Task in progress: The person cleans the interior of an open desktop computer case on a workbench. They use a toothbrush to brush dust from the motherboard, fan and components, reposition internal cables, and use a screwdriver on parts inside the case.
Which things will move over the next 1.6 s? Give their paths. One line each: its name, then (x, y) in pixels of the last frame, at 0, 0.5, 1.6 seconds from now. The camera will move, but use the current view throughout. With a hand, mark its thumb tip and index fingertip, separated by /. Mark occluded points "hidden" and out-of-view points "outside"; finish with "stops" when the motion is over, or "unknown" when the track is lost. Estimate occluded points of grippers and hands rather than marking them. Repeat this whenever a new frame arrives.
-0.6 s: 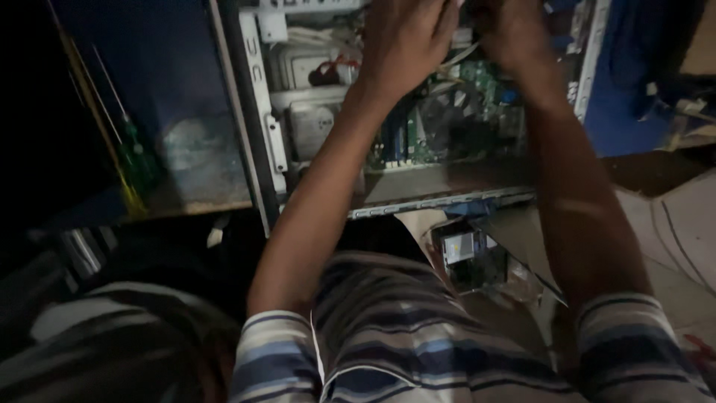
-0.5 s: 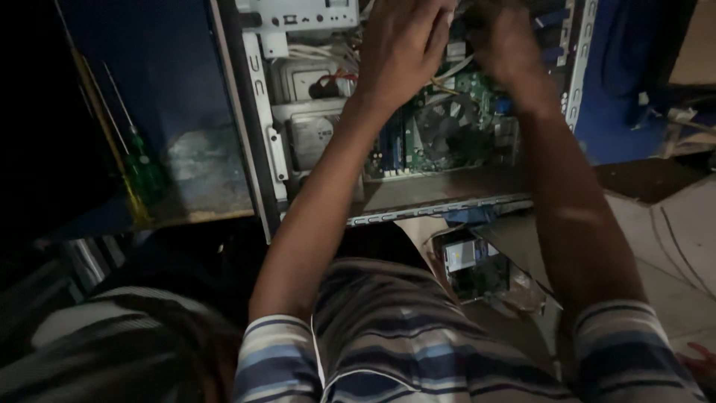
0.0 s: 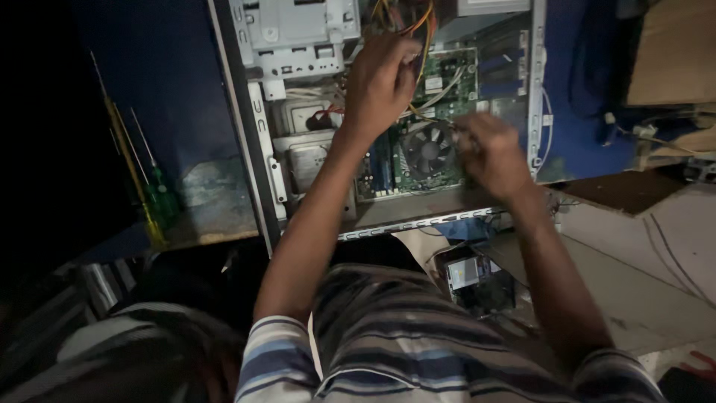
white toothbrush: hidden (536, 99) (454, 108)
bundle of orange, yellow and red power cables: (418, 27) (396, 40) (384, 34)
left hand: (409, 58)/(413, 52) (367, 136)/(385, 115) (393, 134)/(394, 96)
right hand: (465, 139)/(453, 123) (534, 145)/(530, 140) (477, 145)/(470, 122)

